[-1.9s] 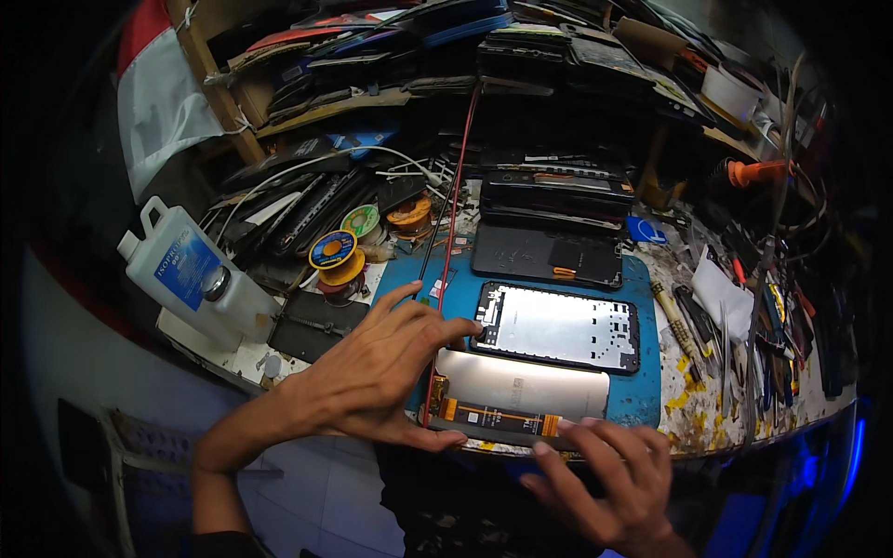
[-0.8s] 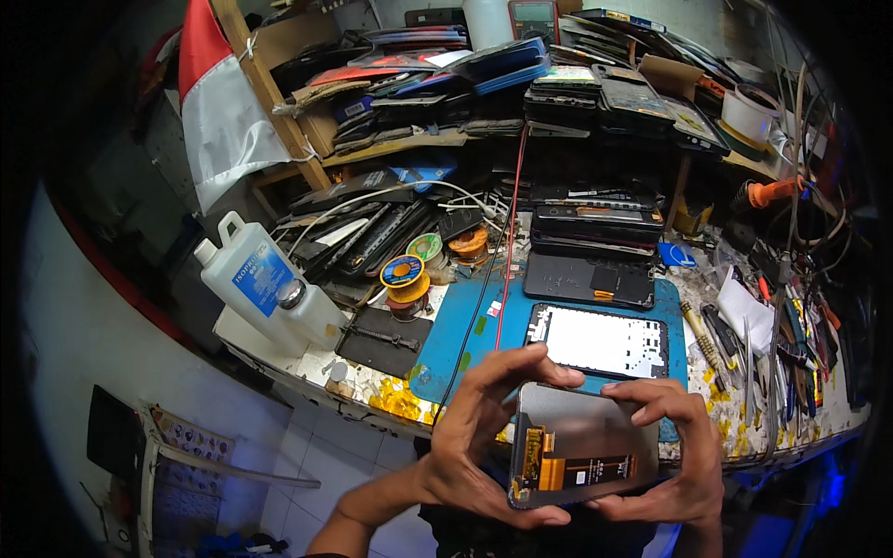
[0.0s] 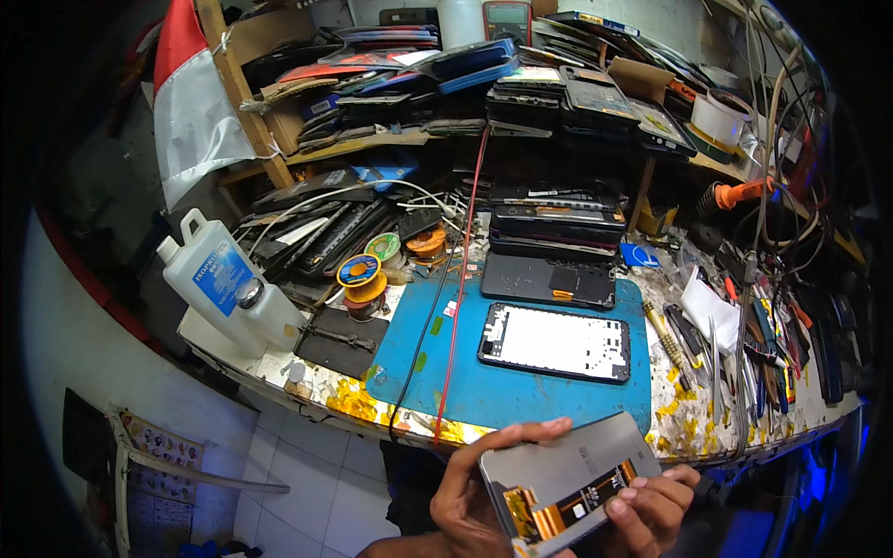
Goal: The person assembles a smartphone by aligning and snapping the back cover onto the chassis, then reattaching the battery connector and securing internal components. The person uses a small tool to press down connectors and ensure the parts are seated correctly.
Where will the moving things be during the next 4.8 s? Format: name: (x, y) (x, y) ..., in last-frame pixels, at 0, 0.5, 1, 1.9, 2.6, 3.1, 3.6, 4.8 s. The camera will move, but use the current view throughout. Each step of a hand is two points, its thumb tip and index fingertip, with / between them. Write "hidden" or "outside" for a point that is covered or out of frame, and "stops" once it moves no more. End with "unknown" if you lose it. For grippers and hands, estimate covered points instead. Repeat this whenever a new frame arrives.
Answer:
phone display panel with orange flex cable: (569, 483) (626, 507) (657, 528) (671, 491) (710, 474) (675, 502) (672, 493) (653, 488)
left hand: (563, 556)/(510, 426) (560, 546)/(555, 553) outside (638, 550)/(672, 411) outside/(705, 444) (660, 489)/(689, 480) (660, 490)/(696, 465) (636, 490)/(678, 450)
right hand: (606, 502)/(606, 502) (643, 483)/(677, 493) (604, 522)/(676, 495) (627, 557)/(682, 422) (720, 544)/(641, 428) outside/(593, 457) outside/(585, 453) outside/(577, 482)

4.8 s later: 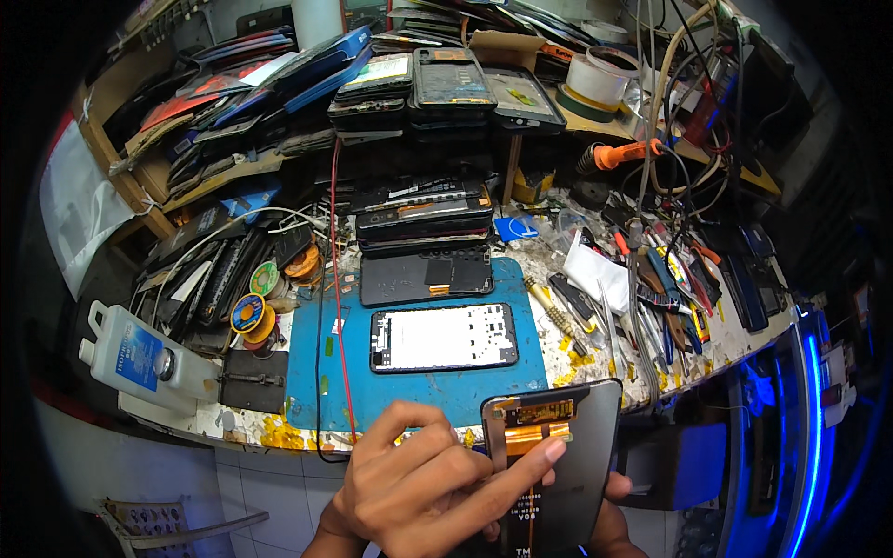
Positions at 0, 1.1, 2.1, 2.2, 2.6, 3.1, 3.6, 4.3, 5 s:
phone display panel with orange flex cable: (551, 472) (574, 467) (627, 446) (626, 443) (653, 398) (609, 339) (380, 367) (363, 392) (342, 414)
black phone chassis with silver plate: (442, 338) (442, 338) (442, 338) (441, 339) (445, 347) (414, 387) (394, 411) (391, 409) (400, 410)
left hand: (533, 477)/(555, 449) (450, 453)/(438, 411) (394, 383)/(362, 287) (389, 381)/(357, 282) (424, 396)/(343, 267) (426, 441)/(324, 306) (401, 472)/(300, 356) (397, 473)/(306, 356) (385, 466)/(308, 361)
right hand: (608, 541)/(488, 467) (603, 516)/(517, 446) (630, 503)/(597, 413) (624, 501)/(603, 406) (631, 472)/(630, 349) (597, 462)/(557, 261) (452, 479)/(365, 321) (432, 479)/(336, 338) (416, 484)/(321, 348)

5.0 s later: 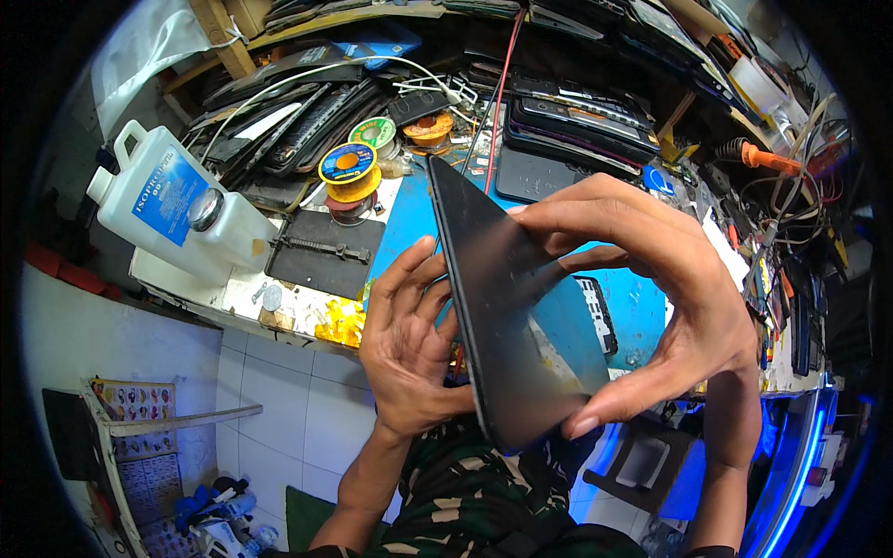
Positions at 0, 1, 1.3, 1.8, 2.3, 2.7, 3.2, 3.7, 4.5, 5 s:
phone display panel with orange flex cable: (513, 314) (536, 310) (544, 307) (633, 291) (680, 274) (651, 274) (618, 274) (605, 278) (640, 329) (587, 322)
left hand: (501, 395)/(420, 239) (513, 420)/(439, 253) (514, 422)/(444, 255) (526, 426)/(452, 261) (548, 425)/(471, 254) (543, 429)/(467, 262) (540, 432)/(461, 263) (538, 433)/(462, 263) (544, 419)/(470, 254) (532, 419)/(462, 256)
right hand: (571, 427)/(520, 211) (584, 429)/(536, 218) (585, 438)/(549, 219) (615, 440)/(578, 231) (673, 401)/(621, 217) (624, 402)/(586, 218) (600, 411)/(546, 204) (590, 397)/(544, 209) (626, 407)/(615, 262) (601, 393)/(574, 246)

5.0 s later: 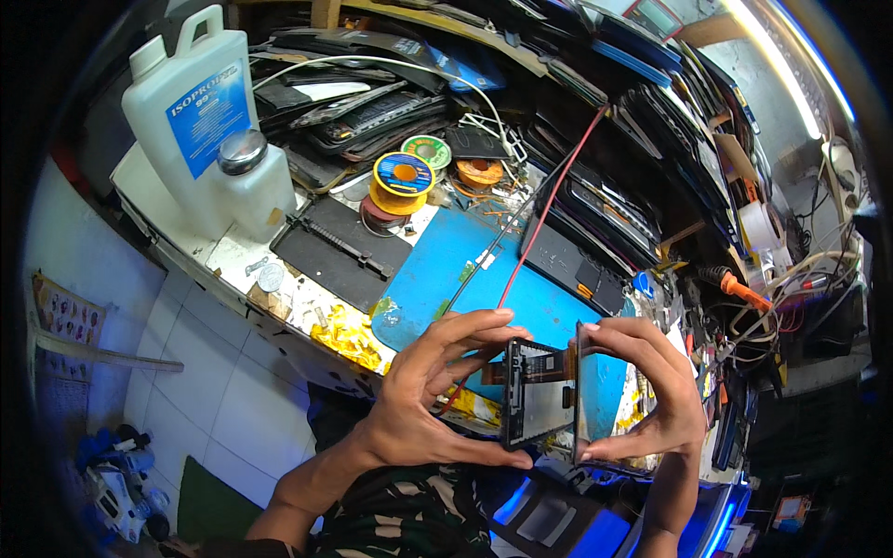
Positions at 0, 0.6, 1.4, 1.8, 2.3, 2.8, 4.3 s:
phone display panel with orange flex cable: (580, 393) (590, 400) (612, 417) (614, 414) (606, 412) (599, 418) (567, 415)
black phone chassis with silver plate: (539, 392) (536, 403) (558, 408) (562, 411) (559, 408) (554, 408) (547, 405)
left hand: (512, 464)/(500, 311) (541, 468)/(534, 314) (554, 478)/(584, 434) (550, 477)/(579, 432) (552, 477)/(579, 433) (550, 483)/(562, 328) (541, 485)/(543, 314)
right hand: (574, 452)/(590, 331) (580, 449)/(601, 348) (589, 468)/(616, 363) (590, 472)/(618, 363) (588, 473)/(616, 362) (579, 465)/(612, 369) (567, 464)/(584, 383)

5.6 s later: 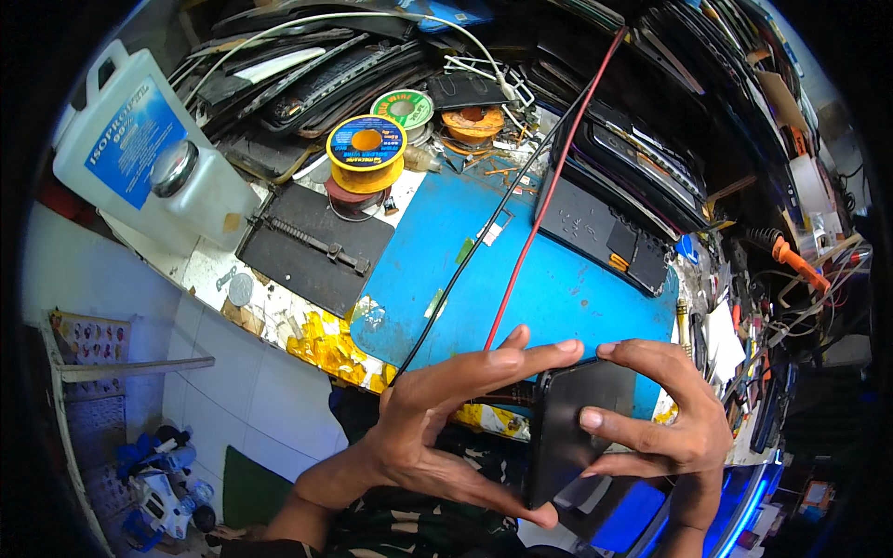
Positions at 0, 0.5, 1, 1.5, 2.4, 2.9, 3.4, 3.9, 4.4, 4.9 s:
left hand: (544, 516)/(536, 350) (543, 507)/(501, 348) (527, 526)/(483, 359) (514, 532)/(431, 353) unknown
right hand: (586, 468)/(573, 414) (585, 468)/(569, 419) (585, 468)/(568, 421) (579, 464)/(564, 431) (570, 456)/(553, 450) (570, 455)/(551, 450) (571, 454)/(549, 449) (574, 447)/(547, 448) stops

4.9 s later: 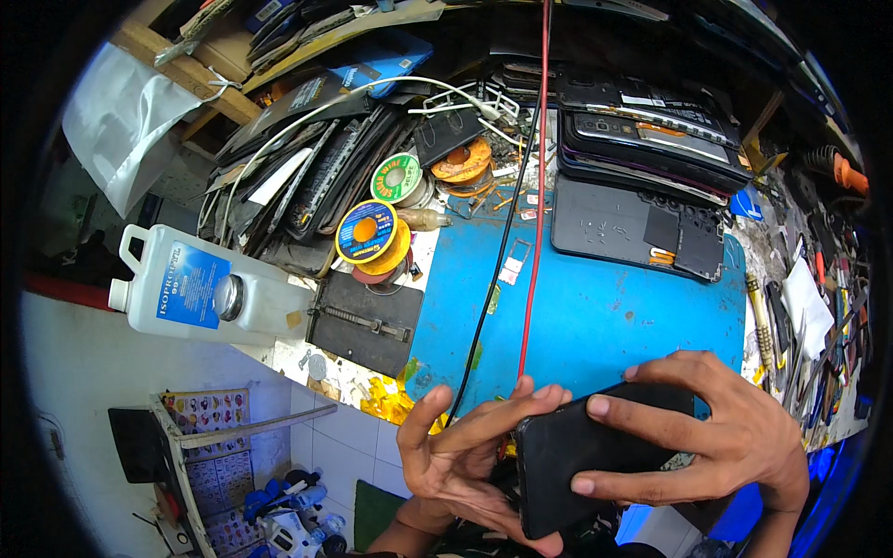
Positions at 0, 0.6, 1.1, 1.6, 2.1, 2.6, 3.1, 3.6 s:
phone display panel with orange flex cable: (600, 452) (601, 451) (597, 452) (604, 453) (599, 440) (599, 439) (661, 437) (772, 339)
black phone chassis with silver plate: (596, 453) (597, 453) (594, 453) (601, 454) (597, 441) (597, 440) (656, 439) (772, 339)
left hand: (570, 540)/(426, 388) (573, 530)/(484, 395) (576, 534)/(464, 386) (580, 520)/(447, 353) (587, 539)/(425, 348) (592, 548)/(419, 362) outside/(557, 320) (717, 457)/(713, 283)
right hand: (627, 465)/(580, 481) (637, 454)/(572, 486) (627, 470)/(571, 484) (616, 509)/(566, 484) (638, 464)/(667, 434) (638, 463)/(650, 445) (654, 459)/(691, 426) (761, 393)/(770, 356)

